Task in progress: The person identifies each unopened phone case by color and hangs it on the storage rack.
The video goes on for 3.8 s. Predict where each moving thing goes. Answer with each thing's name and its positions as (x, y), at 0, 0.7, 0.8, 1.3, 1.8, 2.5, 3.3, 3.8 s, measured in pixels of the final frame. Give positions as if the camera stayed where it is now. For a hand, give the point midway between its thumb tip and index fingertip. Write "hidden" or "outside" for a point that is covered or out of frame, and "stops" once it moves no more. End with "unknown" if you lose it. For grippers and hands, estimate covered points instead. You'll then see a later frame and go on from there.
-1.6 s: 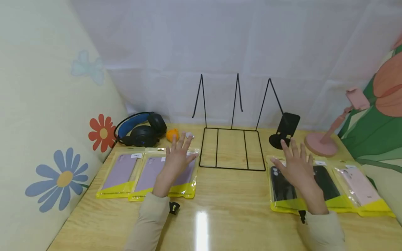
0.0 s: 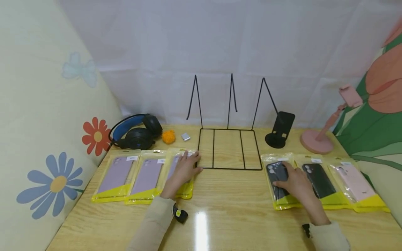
black phone case in yellow pouch: (281, 181) (266, 170) (262, 168) (248, 154) (239, 146) (235, 133) (231, 108) (231, 102)
right hand: (264, 171) (254, 161) (251, 160) (241, 152) (232, 143) (228, 130) (223, 107) (224, 103)

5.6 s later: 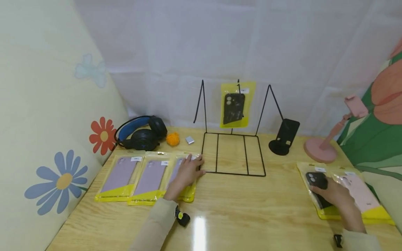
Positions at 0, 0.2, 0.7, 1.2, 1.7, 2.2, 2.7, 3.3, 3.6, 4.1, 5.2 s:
black phone case in yellow pouch: (323, 190) (322, 191) (319, 191) (310, 188) (293, 178) (262, 160) (248, 148) (245, 138) (243, 129) (240, 121) (237, 116)

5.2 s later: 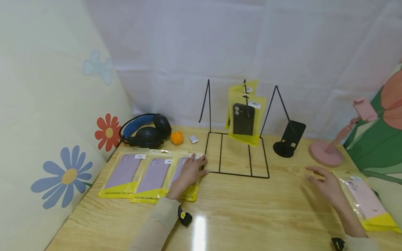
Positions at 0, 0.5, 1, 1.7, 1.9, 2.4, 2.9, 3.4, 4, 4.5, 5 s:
pink phone case in yellow pouch: (366, 199) (364, 200) (363, 200) (358, 198) (355, 196) (333, 185) (317, 172) (310, 167) (308, 169) (301, 164) (299, 160)

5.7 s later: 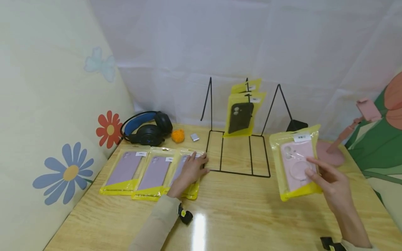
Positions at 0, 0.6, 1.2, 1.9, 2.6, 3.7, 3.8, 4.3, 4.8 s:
pink phone case in yellow pouch: (298, 164) (298, 164) (298, 164) (288, 147) (283, 130) (278, 117) stops
right hand: (293, 164) (294, 165) (295, 166) (284, 152) (278, 135) (275, 128) (278, 132) (268, 155) (249, 166)

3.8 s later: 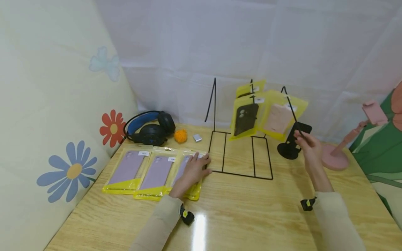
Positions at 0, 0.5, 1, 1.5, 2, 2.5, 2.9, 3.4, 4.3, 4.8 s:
left hand: (198, 164) (199, 163) (198, 163) (198, 163) (198, 163) (198, 163) (197, 160) (124, 165) (116, 173) (114, 171)
right hand: (282, 134) (271, 156) (252, 168) (253, 170) stops

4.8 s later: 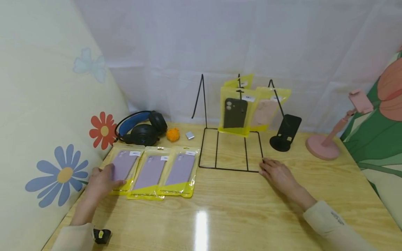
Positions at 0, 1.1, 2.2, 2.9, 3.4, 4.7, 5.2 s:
purple phone case in yellow pouch: (122, 169) (107, 149) (167, 142) (186, 147) (189, 149) stops
left hand: (107, 173) (79, 152) (147, 151) (162, 152) (165, 154) (166, 152) (164, 151)

